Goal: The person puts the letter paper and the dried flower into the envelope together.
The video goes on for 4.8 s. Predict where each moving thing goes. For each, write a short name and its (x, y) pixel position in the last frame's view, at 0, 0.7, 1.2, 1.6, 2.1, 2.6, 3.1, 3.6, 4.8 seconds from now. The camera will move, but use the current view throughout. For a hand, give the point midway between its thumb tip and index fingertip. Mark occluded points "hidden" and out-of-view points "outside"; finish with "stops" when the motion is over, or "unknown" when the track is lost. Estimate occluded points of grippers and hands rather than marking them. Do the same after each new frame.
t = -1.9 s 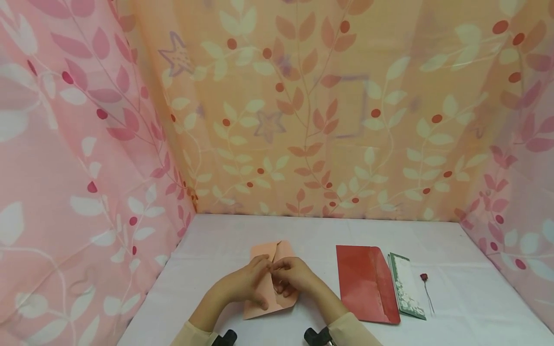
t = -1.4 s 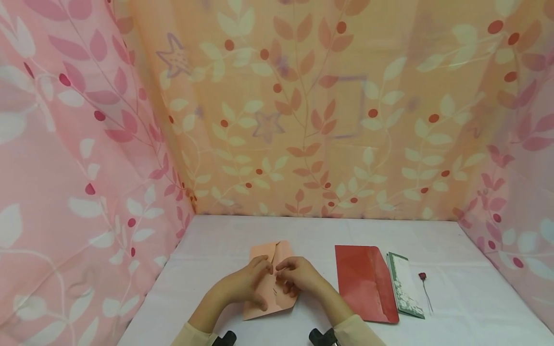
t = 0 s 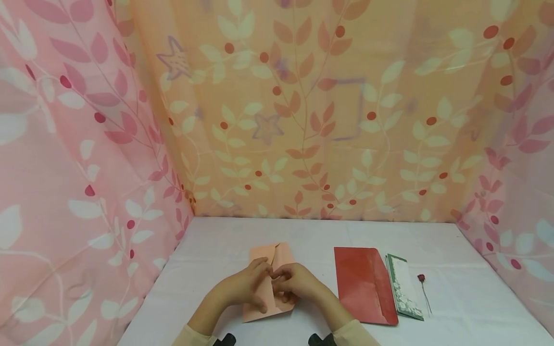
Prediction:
left hand: (268, 295) (271, 296) (273, 296) (273, 297) (273, 291) (280, 288) (304, 291) (330, 292) (364, 290)
right hand: (271, 286) (285, 281) (292, 281) (300, 282) (312, 283) (330, 283) (344, 284) (362, 284) (384, 287)

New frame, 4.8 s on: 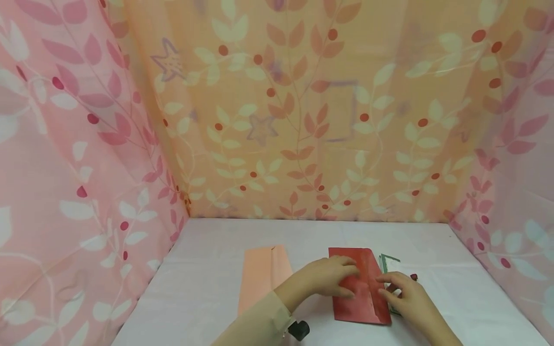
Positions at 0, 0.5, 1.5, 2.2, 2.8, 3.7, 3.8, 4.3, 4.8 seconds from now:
left hand: (357, 290) (367, 289) (374, 295) (371, 297) (362, 294) (355, 288) stops
right hand: (377, 287) (380, 292) (378, 300) (378, 300) (378, 299) (376, 296) (376, 297) (376, 297) (387, 287)

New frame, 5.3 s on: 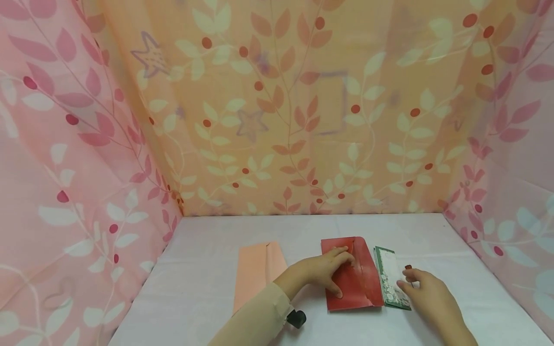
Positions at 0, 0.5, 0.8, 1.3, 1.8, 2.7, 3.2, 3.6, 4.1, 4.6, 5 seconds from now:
green and white folded letter paper: (392, 278) (391, 278) (391, 277) (391, 278) (389, 277) (391, 279) (392, 279) (396, 277) (397, 265) (383, 263) (375, 268)
right hand: (401, 281) (398, 292) (400, 294) (399, 295) (400, 292) (403, 290) (405, 288) (410, 284) (413, 276) (398, 274) (388, 277)

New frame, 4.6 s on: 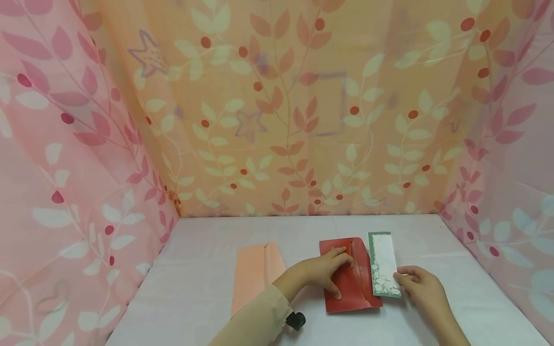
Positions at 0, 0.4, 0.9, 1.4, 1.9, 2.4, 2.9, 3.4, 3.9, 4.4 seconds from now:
green and white folded letter paper: (383, 264) (375, 268) (373, 270) (372, 271) (368, 269) (363, 268) (361, 269) stops
right hand: (397, 275) (387, 278) (384, 280) (382, 281) (380, 279) (373, 280) (371, 279) (368, 270) (364, 265) (361, 265)

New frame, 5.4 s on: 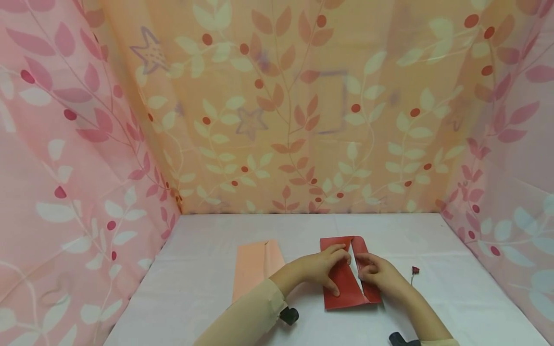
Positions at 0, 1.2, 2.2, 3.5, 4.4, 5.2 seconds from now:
right hand: (357, 267) (351, 269) (355, 267) (409, 270) (413, 283) (412, 289)

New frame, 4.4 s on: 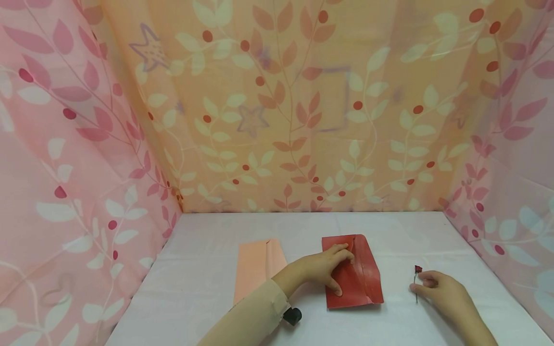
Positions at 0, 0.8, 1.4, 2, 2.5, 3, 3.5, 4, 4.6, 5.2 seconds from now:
dried red rose: (415, 282) (413, 280) (412, 276) (409, 267) (400, 262) (389, 259) (376, 257) (362, 263) (358, 261) hidden
right hand: (416, 282) (415, 288) (416, 286) (415, 278) (402, 274) (391, 271) (378, 268) (366, 271) (361, 271) (355, 272)

